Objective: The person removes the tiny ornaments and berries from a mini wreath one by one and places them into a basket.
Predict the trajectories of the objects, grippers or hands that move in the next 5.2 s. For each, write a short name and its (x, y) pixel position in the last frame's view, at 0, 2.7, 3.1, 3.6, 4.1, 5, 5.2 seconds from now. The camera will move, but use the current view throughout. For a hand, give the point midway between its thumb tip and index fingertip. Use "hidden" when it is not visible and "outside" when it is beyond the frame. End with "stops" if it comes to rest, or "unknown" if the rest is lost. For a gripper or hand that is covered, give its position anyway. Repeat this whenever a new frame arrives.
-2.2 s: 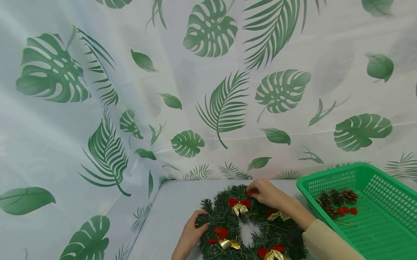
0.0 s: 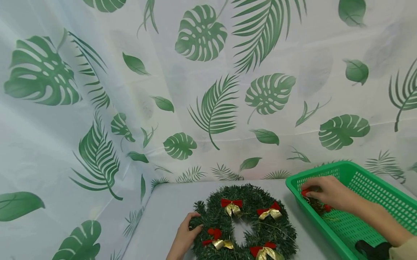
small red berry ornament: (305, 193) (342, 202) stops
right hand: (310, 193) (343, 194) (328, 191) (306, 191) (285, 197) (259, 210) (254, 213)

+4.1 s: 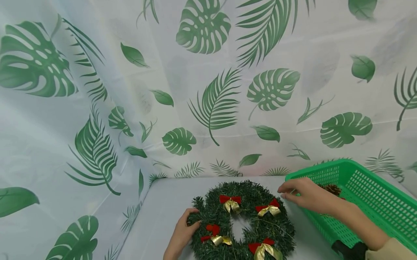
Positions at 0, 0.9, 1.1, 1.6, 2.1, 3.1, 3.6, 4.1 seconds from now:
right hand: (285, 195) (258, 207) (254, 211) (241, 217) (229, 224) (216, 229) (214, 228) (212, 229)

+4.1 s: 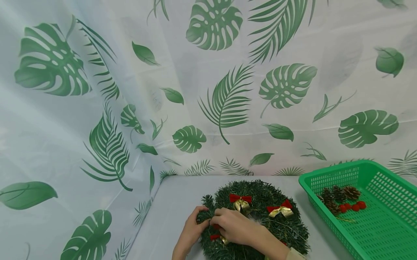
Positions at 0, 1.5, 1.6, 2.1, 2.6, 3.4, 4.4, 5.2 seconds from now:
small red berry ornament: (216, 226) (224, 221) (226, 221) (238, 217) (249, 215) (268, 211) (304, 199) (327, 198)
right hand: (222, 228) (230, 225) (232, 225) (243, 220) (254, 218) (272, 215) (309, 203) (334, 199)

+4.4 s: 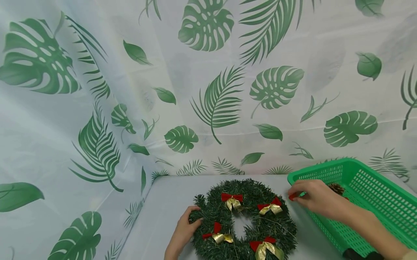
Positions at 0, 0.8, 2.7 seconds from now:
small red berry ornament: (293, 196) (314, 194) hidden
right hand: (297, 199) (320, 195) unknown

